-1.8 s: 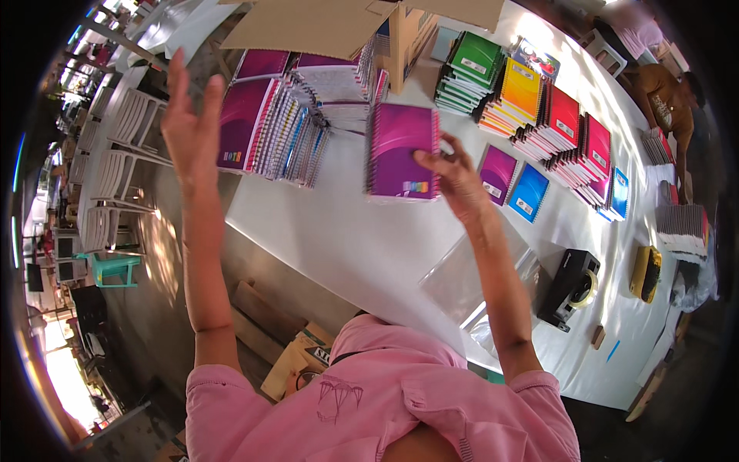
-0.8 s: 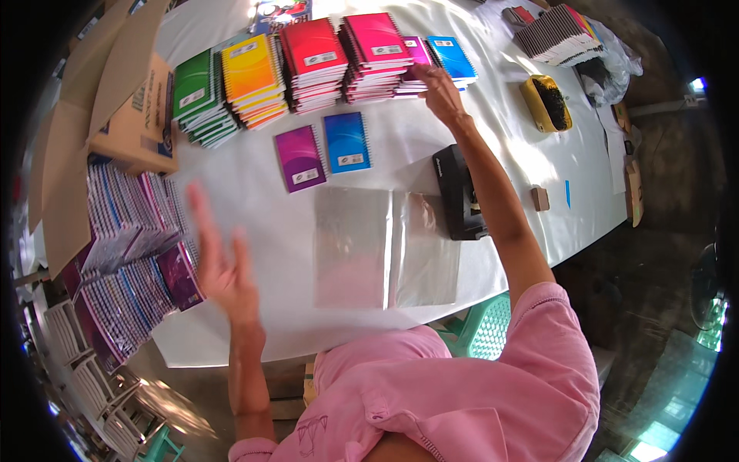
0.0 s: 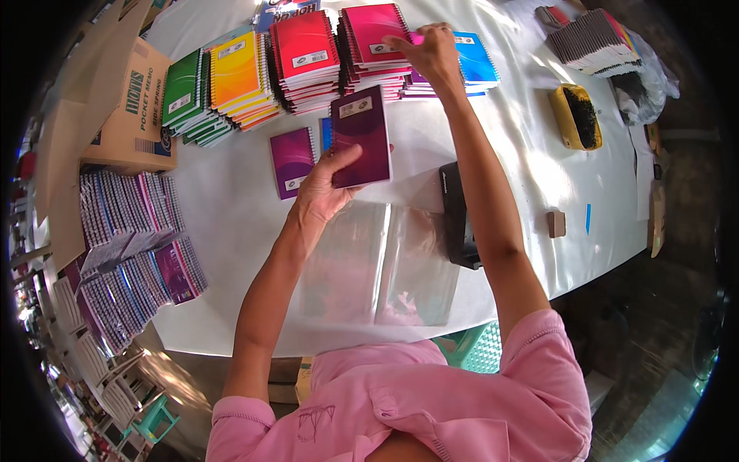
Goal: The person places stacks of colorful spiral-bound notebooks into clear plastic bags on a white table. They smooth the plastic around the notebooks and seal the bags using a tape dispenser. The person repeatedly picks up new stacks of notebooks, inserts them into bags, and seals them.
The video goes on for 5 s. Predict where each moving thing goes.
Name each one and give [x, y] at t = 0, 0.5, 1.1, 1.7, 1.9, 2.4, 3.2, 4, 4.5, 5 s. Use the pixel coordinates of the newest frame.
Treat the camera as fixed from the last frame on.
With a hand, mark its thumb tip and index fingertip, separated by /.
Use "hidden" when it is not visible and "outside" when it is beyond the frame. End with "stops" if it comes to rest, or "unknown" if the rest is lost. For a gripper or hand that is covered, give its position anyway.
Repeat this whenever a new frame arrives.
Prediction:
stack of assorted spiral notebooks: [360, 136] [313, 136] [284, 163] [242, 189] [237, 177] [229, 183] [209, 187] [210, 226] [214, 193] [236, 186]
left hand: [362, 150]/[366, 131] [289, 127]/[310, 117] [227, 159]/[275, 145] [219, 186]/[235, 173] [215, 179]/[230, 167] [193, 187]/[227, 168] [193, 198]/[204, 180] [167, 229]/[216, 184] [186, 197]/[206, 179] [208, 189]/[226, 168]
right hand: [383, 42]/[417, 40] [343, 91]/[346, 69] [275, 95]/[245, 112] [244, 81]/[221, 77] [231, 54]/[207, 53] [236, 95]/[216, 102] [204, 133]/[177, 135] [177, 191]/[167, 210] [195, 115]/[183, 108] [254, 98]/[233, 84]

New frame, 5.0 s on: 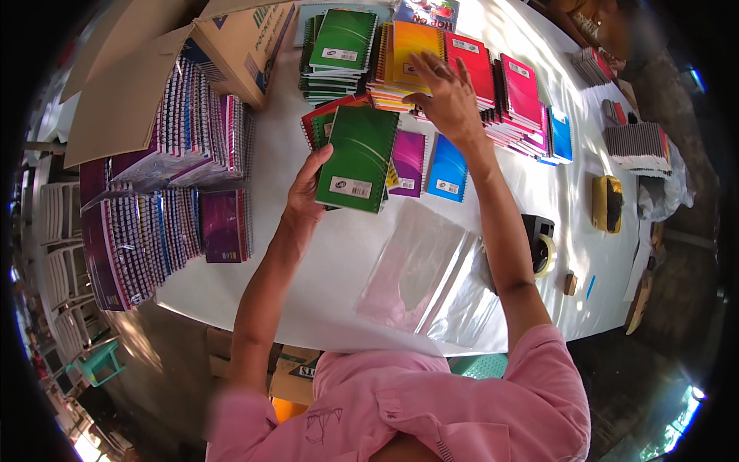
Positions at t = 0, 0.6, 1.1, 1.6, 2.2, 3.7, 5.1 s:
stack of assorted spiral notebooks: [354, 158] [380, 161] [401, 178] [397, 172] [408, 169] [449, 198] [466, 271]
left hand: [325, 148]/[345, 135] [355, 146]/[374, 137] [332, 148]/[391, 137] [362, 155]/[392, 151] [383, 143]/[402, 138] [423, 179]/[434, 172] [450, 304]/[459, 226]
right hand: [412, 86]/[405, 62] [447, 74]/[437, 63] [447, 148]/[434, 153] [475, 104]/[466, 80] [499, 177]/[490, 159] [585, 135]/[586, 133] [454, 303]/[475, 259]

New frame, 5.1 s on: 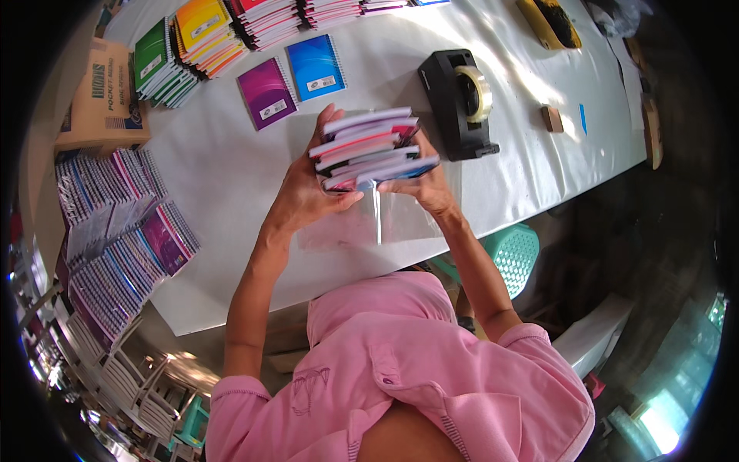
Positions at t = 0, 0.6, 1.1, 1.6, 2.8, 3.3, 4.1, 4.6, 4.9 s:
stack of assorted spiral notebooks: [369, 150] [355, 168] [362, 168] [364, 173] [364, 169] [364, 172] stops
clear plastic wrapping sheet: [376, 206] [376, 206] [376, 206] [376, 206] [376, 206] [376, 206] [383, 182] stops
left hand: [363, 195]/[329, 109] [358, 196]/[317, 122] [347, 179]/[328, 137] [348, 191]/[330, 144] [351, 169]/[343, 154] stops
right hand: [376, 192]/[384, 133] [352, 204]/[374, 136] [354, 193]/[379, 142] [361, 199]/[383, 148] [448, 148]/[497, 143] [439, 186]/[463, 183] [460, 196]/[467, 195] [462, 193]/[463, 193] [453, 193]/[458, 191]

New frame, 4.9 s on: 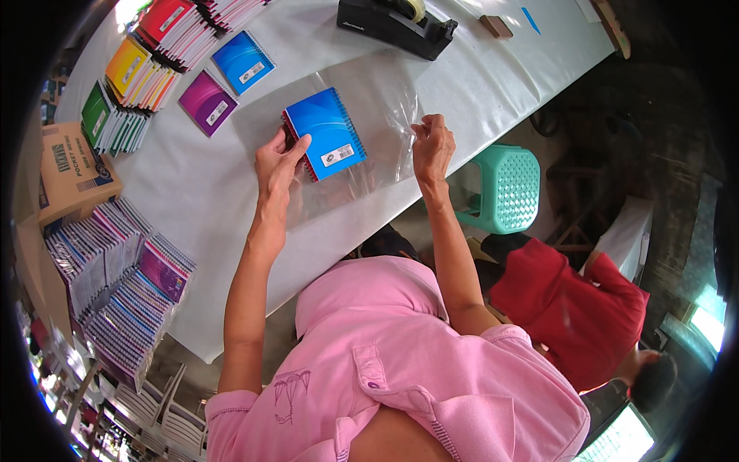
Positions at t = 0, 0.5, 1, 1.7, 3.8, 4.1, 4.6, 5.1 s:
clear plastic wrapping sheet: [337, 136] [330, 137] [320, 141] [323, 144] [322, 147] [331, 139] [323, 143] [336, 134]
left hand: [309, 135]/[300, 125] [310, 138]/[295, 126] [317, 137]/[298, 127] [293, 140]/[285, 123] [278, 159]/[241, 153] [305, 158]/[305, 157] [307, 146]/[305, 111] [314, 137]/[334, 119]
right hand: [419, 127]/[423, 123] [368, 144]/[369, 137] [337, 169]/[331, 153] [385, 144]/[348, 149] [322, 166]/[337, 160] [321, 168]/[334, 159] [327, 159]/[333, 155] [354, 144]/[356, 131]

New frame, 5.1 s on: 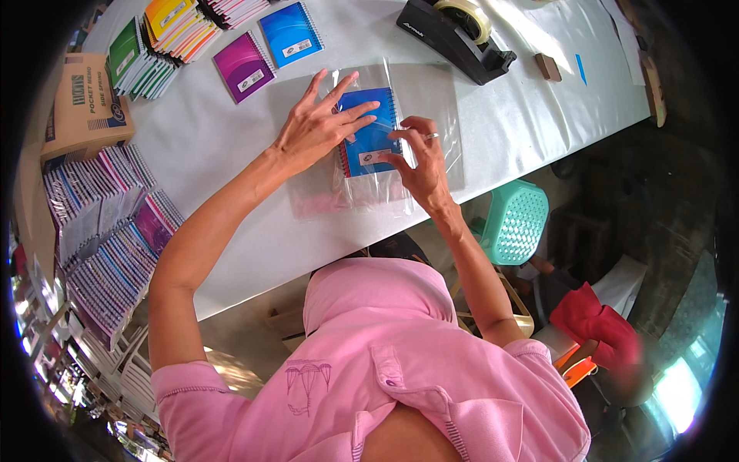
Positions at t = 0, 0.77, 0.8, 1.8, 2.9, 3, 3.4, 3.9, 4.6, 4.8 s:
left hand: [346, 131]/[371, 119] [343, 131]/[369, 117] [343, 130]/[370, 117] [346, 131]/[367, 114] [356, 126]/[381, 116] [355, 125]/[387, 106] [348, 126]/[398, 64] [341, 128]/[386, 65] [358, 124]/[396, 62] [360, 124]/[400, 66]
right hand: [386, 149]/[391, 138] [447, 138]/[465, 132] [446, 140]/[464, 134] [388, 160]/[386, 154] [406, 163]/[367, 153] [407, 162]/[368, 153] [505, 60]/[506, 53] [516, 69]/[509, 66] [368, 138]/[371, 129] [371, 147]/[383, 128]

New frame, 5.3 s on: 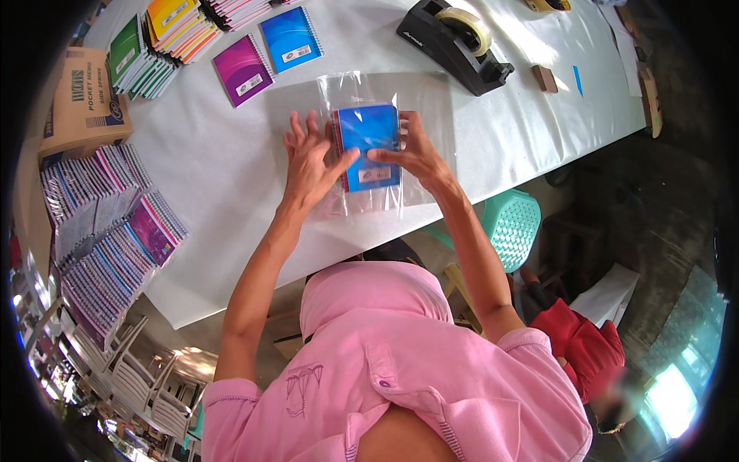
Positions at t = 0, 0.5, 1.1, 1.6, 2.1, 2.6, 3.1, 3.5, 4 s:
left hand: [350, 156]/[326, 119] [344, 157]/[365, 113] [345, 168]/[352, 140] [351, 139]/[355, 110] [346, 147]/[362, 116] [331, 168]/[373, 132] [320, 167]/[365, 130] [331, 167]/[373, 133] [378, 160]/[383, 109]
right hand: [367, 157]/[393, 118] [387, 167]/[404, 106] [379, 175]/[390, 140] [382, 135]/[391, 123] [385, 135]/[373, 122] [499, 64]/[502, 59] [508, 79]/[505, 82] [407, 155]/[400, 167] [372, 165]/[374, 183]

